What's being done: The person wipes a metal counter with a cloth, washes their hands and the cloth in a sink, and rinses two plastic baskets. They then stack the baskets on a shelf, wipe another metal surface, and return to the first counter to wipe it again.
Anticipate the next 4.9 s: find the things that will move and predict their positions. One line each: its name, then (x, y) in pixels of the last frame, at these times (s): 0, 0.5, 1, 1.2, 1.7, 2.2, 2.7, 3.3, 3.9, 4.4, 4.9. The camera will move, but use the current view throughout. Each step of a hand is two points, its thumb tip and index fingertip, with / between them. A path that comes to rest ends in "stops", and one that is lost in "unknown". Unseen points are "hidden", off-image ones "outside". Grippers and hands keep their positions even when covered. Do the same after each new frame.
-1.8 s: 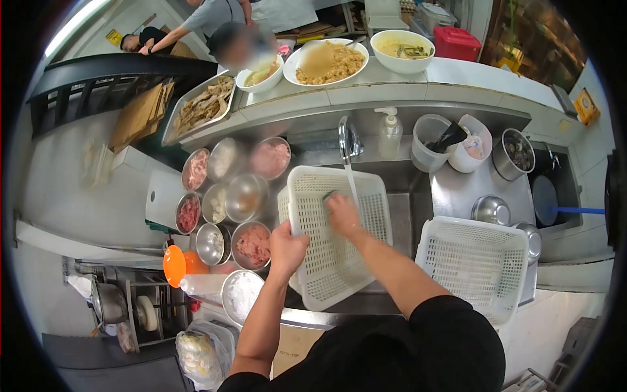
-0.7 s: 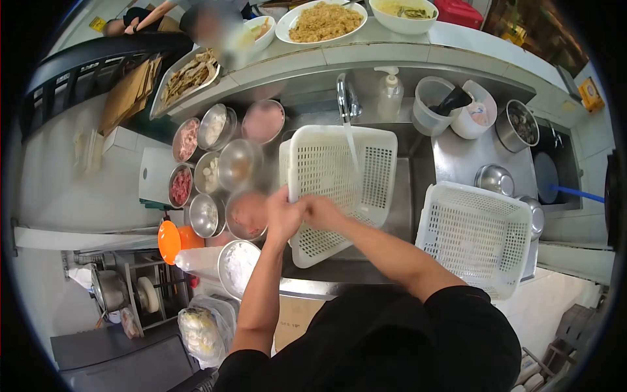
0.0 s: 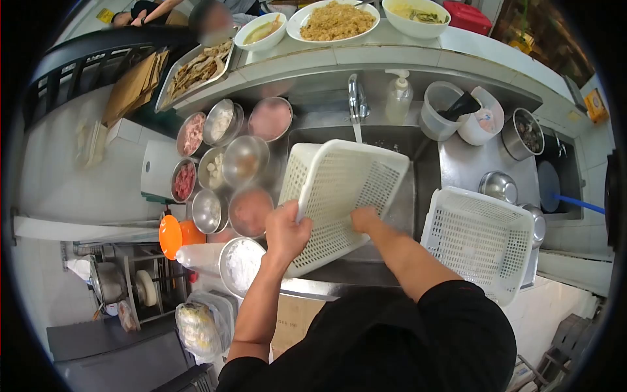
white perforated plastic basket: (341, 204) (340, 196) (343, 201) (340, 193) (367, 179) (330, 216) (324, 215) (332, 263) (354, 329) (371, 371) (363, 343)
white perforated plastic basket: (477, 243) (477, 243) (477, 243) (477, 243) (477, 243) (477, 243) (477, 243) (477, 243) (474, 258) (389, 342) (365, 334)
left hand: (304, 220)/(305, 214) (315, 221)/(314, 218) (320, 211)/(319, 207) (332, 183)/(332, 178) (360, 159)/(365, 153) (324, 211)/(322, 208) (313, 230)/(309, 226) (328, 293)/(331, 288) (301, 356)/(295, 342) (304, 355)/(312, 340) (327, 367)/(317, 357)
right hand: (357, 223)/(355, 218) (368, 215)/(369, 215) (376, 222)/(375, 219) (405, 201)/(400, 197) (421, 103)/(419, 89) (349, 125)/(342, 114) (407, 197)/(391, 167) (410, 221)/(408, 206) (468, 302)/(466, 297) (412, 374)/(412, 367) (425, 306)/(434, 285)

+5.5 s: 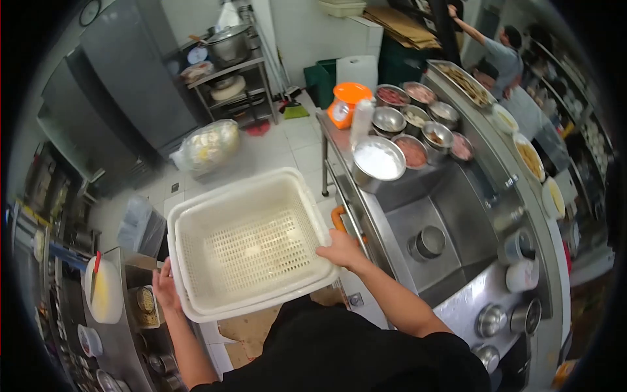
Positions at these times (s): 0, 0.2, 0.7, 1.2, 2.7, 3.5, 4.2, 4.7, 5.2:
white perforated plastic basket: (250, 247) (220, 224) (220, 186) (244, 117) (332, 14) (336, 14) (338, 13) (347, 2) outside
white perforated plastic basket: (253, 242) (222, 221) (224, 185) (248, 116) (338, 18) (342, 18) (343, 16) (354, 3) outside
left hand: (158, 270)/(175, 258) (164, 287)/(178, 280) (206, 261)/(212, 264) (216, 173)/(217, 176) (303, 11)/(303, 9) (335, 1)/(335, 3) outside/(333, 0) outside outside
right hand: (319, 249)/(322, 240) (266, 219)/(264, 217) (248, 184)/(249, 186) (268, 118)/(269, 120) (347, 21)/(349, 23) (348, 14)/(351, 14) (350, 10)/(353, 11) outside outside

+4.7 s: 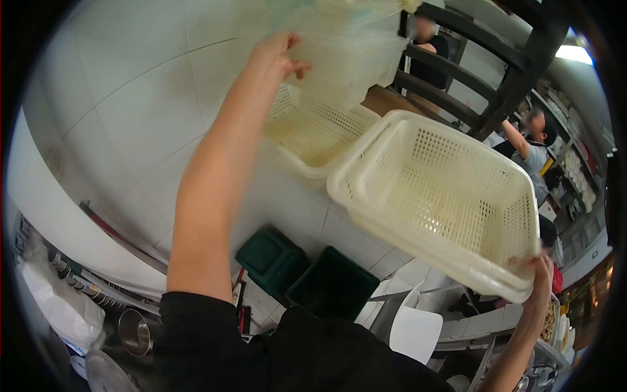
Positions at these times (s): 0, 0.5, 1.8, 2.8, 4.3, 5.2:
white perforated plastic basket: (433, 210) (335, 112) (330, 145) hidden hidden hidden
white perforated plastic basket: (441, 200) (344, 98) (338, 139) hidden hidden hidden
stack of clear plastic tubs with rags: (338, 49) (353, 23) (322, 83) hidden hidden hidden
left hand: (295, 36)/(293, 43) outside (294, 117)/(274, 112) (399, 379)/(413, 373) unknown
right hand: (533, 254)/(528, 244) (401, 113)/(398, 119) (354, 197)/(362, 191) outside outside unknown

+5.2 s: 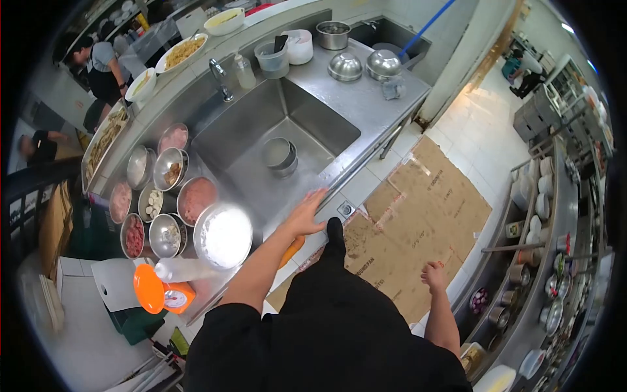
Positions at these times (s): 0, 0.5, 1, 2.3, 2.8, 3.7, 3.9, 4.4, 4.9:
grey cloth: (393, 89) (393, 89) (392, 90) (312, 68) (255, 136) (256, 122) (256, 119) (247, 122) hidden
left hand: (324, 222)/(324, 188) (335, 137)/(322, 122) (327, 119)/(309, 109) (234, 105)/(223, 89) (241, 123)/(246, 129) (257, 111)/(255, 113) (251, 112)/(250, 115) (253, 127)/(242, 128) (264, 132)/(243, 116)
right hand: (426, 267)/(424, 265) (419, 218)/(421, 214) (391, 88)/(394, 78) (313, 69)/(311, 60) (250, 121)/(246, 122) (240, 98)/(238, 100) (255, 117)/(256, 119) (248, 113)/(251, 119) (244, 119)/(249, 126)

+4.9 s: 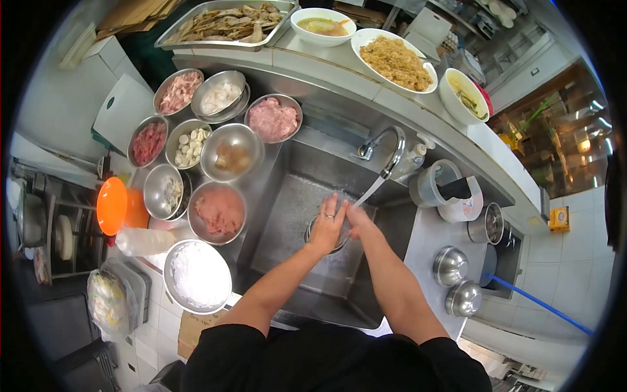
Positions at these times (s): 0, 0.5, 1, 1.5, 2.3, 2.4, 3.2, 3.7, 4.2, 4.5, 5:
grey cloth: hidden hidden hidden hidden (352, 241) (369, 236) (381, 370) outside outside outside outside
left hand: (339, 233)/(348, 202) (344, 226)/(341, 217) (345, 224)/(351, 191) (345, 225)/(341, 213) (358, 241)/(360, 237) (356, 223)/(358, 224) (374, 260)/(370, 248) outside/(376, 386) outside/(369, 388) (370, 366)/(370, 362) outside
right hand: (347, 198)/(342, 203) (340, 212)/(348, 214) (352, 194)/(347, 199) (349, 203)/(352, 212) (363, 230)/(363, 230) (377, 239)/(375, 240) (389, 376)/(387, 369) outside outside outside outside

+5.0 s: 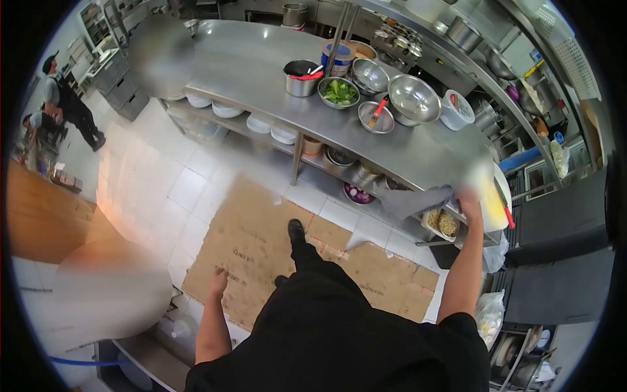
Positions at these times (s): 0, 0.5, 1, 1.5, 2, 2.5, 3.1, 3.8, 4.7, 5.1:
grey cloth: (416, 201) (354, 150) (253, 89) (244, 78) (191, 52) (153, 60) (137, 88) (131, 79) (103, 7) (115, 23)
left hand: (226, 273)/(225, 271) (220, 265)/(218, 268) (207, 215)/(205, 219) (158, 201)/(160, 205) (155, 178)/(155, 185) (145, 153)/(145, 159) (122, 174)/(124, 178) (111, 146)/(112, 152) (108, 126)/(108, 131) (105, 96)/(105, 99)
right hand: (453, 196)/(454, 192) (348, 155)/(362, 143) (245, 93)/(257, 80) (235, 75)/(248, 64) (186, 70)/(190, 57) (147, 77)/(149, 65) (141, 84)/(139, 85) (135, 76)/(133, 76) (103, 3)/(103, 1) (117, 22)/(116, 21)

